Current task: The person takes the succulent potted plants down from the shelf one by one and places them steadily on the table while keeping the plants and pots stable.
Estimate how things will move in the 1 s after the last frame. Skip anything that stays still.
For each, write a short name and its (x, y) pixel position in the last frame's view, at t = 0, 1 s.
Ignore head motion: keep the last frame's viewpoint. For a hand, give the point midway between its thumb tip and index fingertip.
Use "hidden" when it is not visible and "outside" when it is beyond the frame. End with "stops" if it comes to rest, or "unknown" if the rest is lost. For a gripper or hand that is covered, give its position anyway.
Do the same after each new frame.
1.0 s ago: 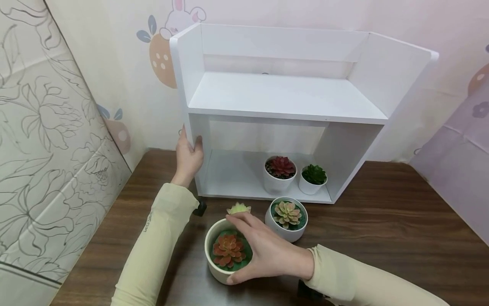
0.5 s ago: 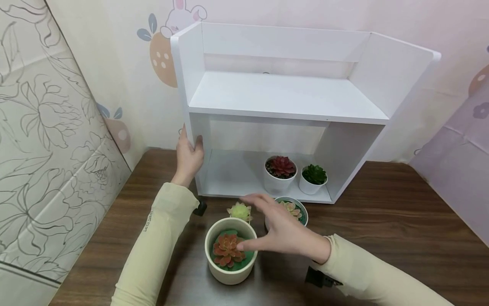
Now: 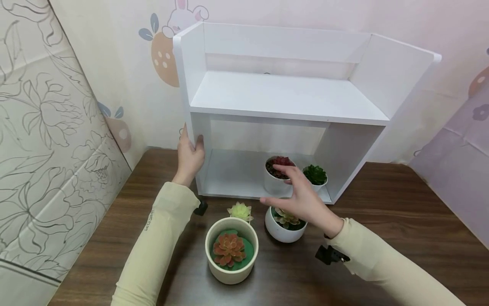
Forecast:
right hand: (276, 184) (291, 167)

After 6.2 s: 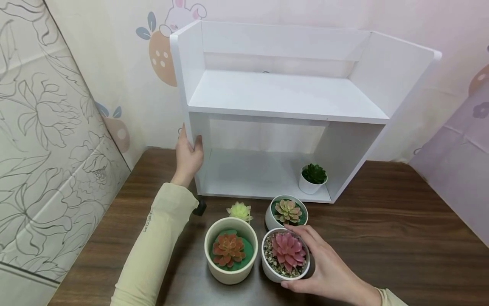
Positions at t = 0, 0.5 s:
right hand: (290, 255) (304, 241)

